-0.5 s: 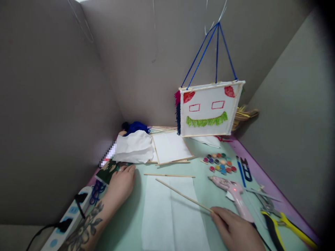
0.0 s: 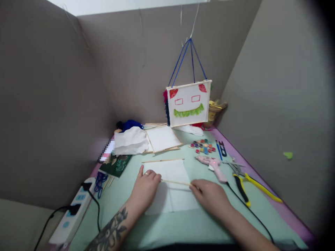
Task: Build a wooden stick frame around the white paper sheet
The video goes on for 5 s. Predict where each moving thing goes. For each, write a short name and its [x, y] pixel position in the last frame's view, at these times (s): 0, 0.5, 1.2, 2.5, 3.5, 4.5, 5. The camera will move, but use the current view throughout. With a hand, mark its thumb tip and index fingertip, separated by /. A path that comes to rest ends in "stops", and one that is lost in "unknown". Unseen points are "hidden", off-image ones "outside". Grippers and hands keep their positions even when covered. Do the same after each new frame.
long thin wooden stick: [174, 183] [177, 208] [202, 191] [206, 181] [192, 184] [199, 181] [209, 183]
left hand: [156, 180]/[160, 179] [146, 212]/[148, 207] [147, 184]/[146, 186] [188, 212]/[189, 207] [186, 216]/[187, 215] [186, 216]/[187, 214] [205, 227]/[200, 208]
right hand: [193, 184]/[192, 188] [211, 206]/[205, 204] [222, 215]/[217, 212] [231, 215]/[223, 207] [213, 199]/[208, 201] [218, 197]/[215, 201] [230, 199]/[226, 201]

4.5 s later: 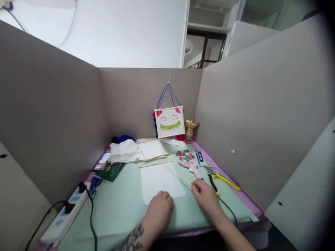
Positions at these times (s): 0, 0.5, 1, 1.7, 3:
long thin wooden stick: [180, 176] [188, 178] [191, 169] [192, 172] [193, 172]
left hand: [170, 206]/[172, 206] [186, 213]/[182, 200] [171, 177]/[173, 177] [174, 166]/[172, 164] [170, 162]/[172, 161]
right hand: [194, 185]/[193, 191] [203, 187]/[201, 191] [208, 189]/[204, 189] [210, 191]/[206, 192] [211, 192]/[207, 194]

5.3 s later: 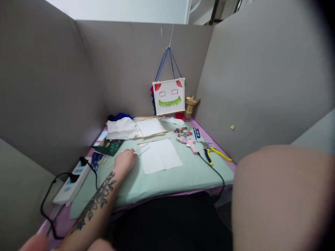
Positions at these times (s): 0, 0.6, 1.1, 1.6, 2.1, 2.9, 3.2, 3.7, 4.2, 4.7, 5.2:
long thin wooden stick: [134, 151] [131, 154] [128, 154] [130, 151] [132, 152] [138, 154] [140, 157] [140, 158] [135, 157] [123, 161] [123, 161]
pink hot glue gun: [188, 143] [188, 143] [188, 143] [188, 142] [187, 141] [171, 154] [178, 149] [181, 151] [187, 149] [180, 151] [182, 150]
left hand: [135, 155]/[133, 155] [132, 156]/[129, 158] [124, 158]/[128, 158] [130, 154]/[133, 150] [131, 154]/[134, 151] [145, 162]/[144, 155] [149, 169]/[146, 156] [143, 165]/[146, 161] [132, 166]/[139, 165] [163, 190]/[167, 171] [149, 197]/[152, 177]

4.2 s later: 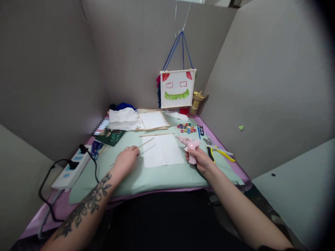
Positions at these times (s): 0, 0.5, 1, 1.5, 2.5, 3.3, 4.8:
long thin wooden stick: [136, 149] [123, 152] stops
pink hot glue gun: [190, 145] [183, 146] [184, 146] [189, 146] [162, 162] [159, 164] [170, 163]
left hand: [132, 158]/[139, 157] [163, 184]/[167, 166] [148, 190]/[152, 170] [162, 167]/[159, 153] [143, 177]/[145, 171] stops
right hand: [186, 151]/[187, 150] [181, 151]/[180, 149] [181, 152]/[180, 150] [183, 150]/[184, 150] [161, 171]/[164, 172] [159, 172]/[162, 172] [170, 171]/[175, 174]

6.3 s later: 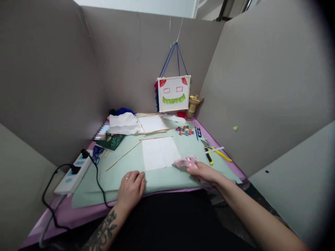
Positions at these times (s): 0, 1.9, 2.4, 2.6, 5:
pink hot glue gun: [187, 163] [198, 163] [200, 160] [193, 142] [184, 142]
left hand: [143, 179]/[145, 173] [143, 179]/[144, 173] [143, 179]/[144, 174] [140, 170]/[142, 167] [126, 152]/[126, 156]
right hand: [186, 170]/[193, 176] [197, 168]/[201, 175] [199, 167]/[201, 165] [192, 145]/[194, 147] unknown

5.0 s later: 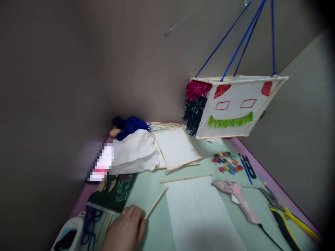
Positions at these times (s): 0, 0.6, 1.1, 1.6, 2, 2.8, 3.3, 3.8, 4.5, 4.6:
long thin wooden stick: [141, 223] [153, 235] outside outside outside outside outside outside outside outside
left hand: [141, 218]/[142, 225] [148, 231]/[148, 239] outside outside outside outside outside outside outside outside

